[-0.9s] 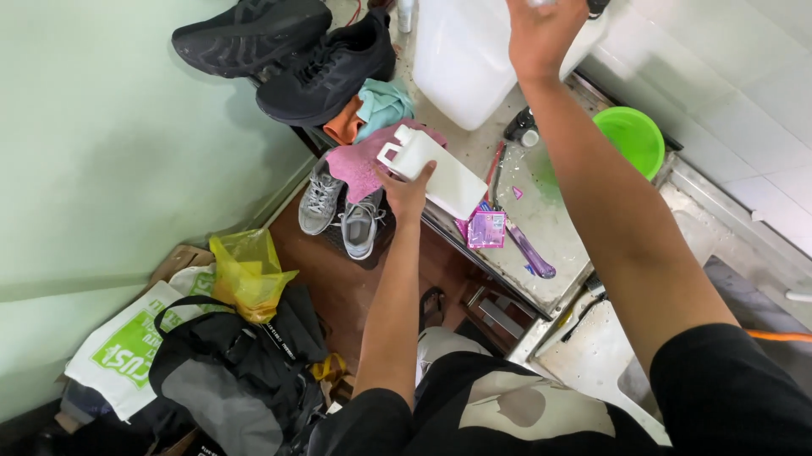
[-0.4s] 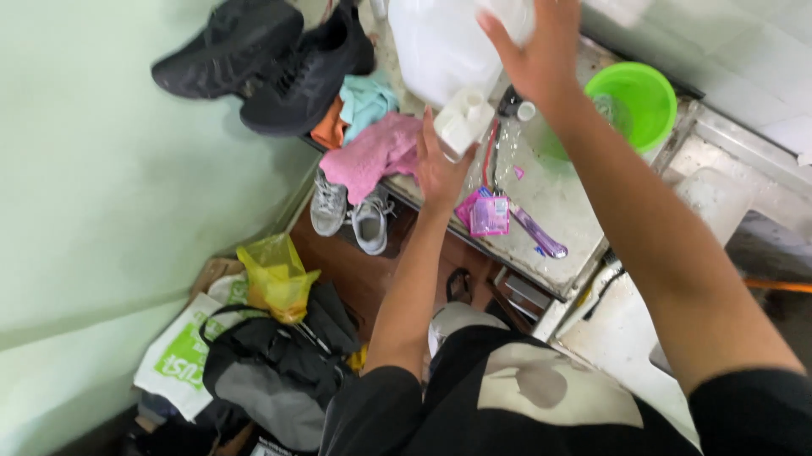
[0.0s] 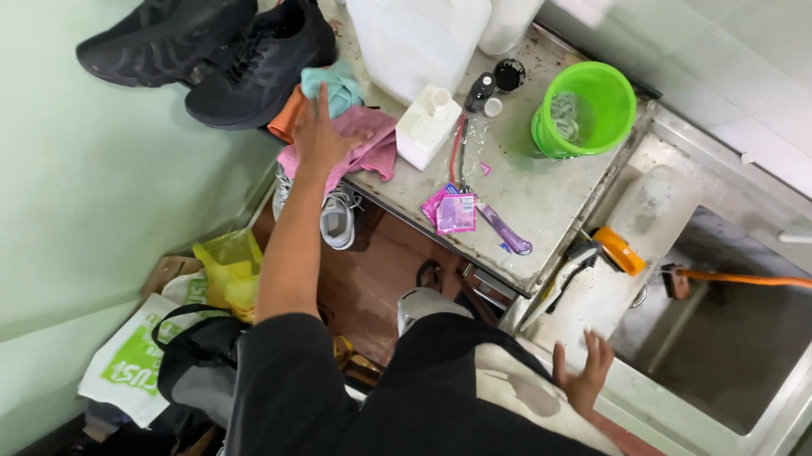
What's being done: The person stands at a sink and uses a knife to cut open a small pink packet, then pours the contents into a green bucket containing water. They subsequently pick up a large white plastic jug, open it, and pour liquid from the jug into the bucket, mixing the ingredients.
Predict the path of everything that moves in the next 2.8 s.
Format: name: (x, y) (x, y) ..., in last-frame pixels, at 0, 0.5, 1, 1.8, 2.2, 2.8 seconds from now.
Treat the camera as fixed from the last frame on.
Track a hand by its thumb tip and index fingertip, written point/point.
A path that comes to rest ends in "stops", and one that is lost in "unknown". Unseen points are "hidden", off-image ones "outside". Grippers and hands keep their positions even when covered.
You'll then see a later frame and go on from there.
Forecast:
small white plastic jug: (428, 127) (428, 127) (502, 133) (461, 130) stops
pink cloth: (355, 143) (386, 176) (376, 179) stops
small pink packets: (452, 210) (452, 210) (452, 210) (452, 210) (480, 211) (503, 164)
purple-handled knife: (500, 227) (500, 227) (500, 227) (500, 227) (508, 210) (517, 211)
left hand: (376, 134)/(324, 87) (399, 193)/(374, 154) (475, 172)/(460, 113) (466, 217)/(445, 180) (482, 214)/(474, 206) (309, 70)/(291, 20)
right hand: (558, 344)/(581, 331) (523, 318)/(541, 304) (495, 314)/(498, 295) (518, 282)/(524, 266) (504, 229)/(518, 217) (568, 356)/(577, 343)

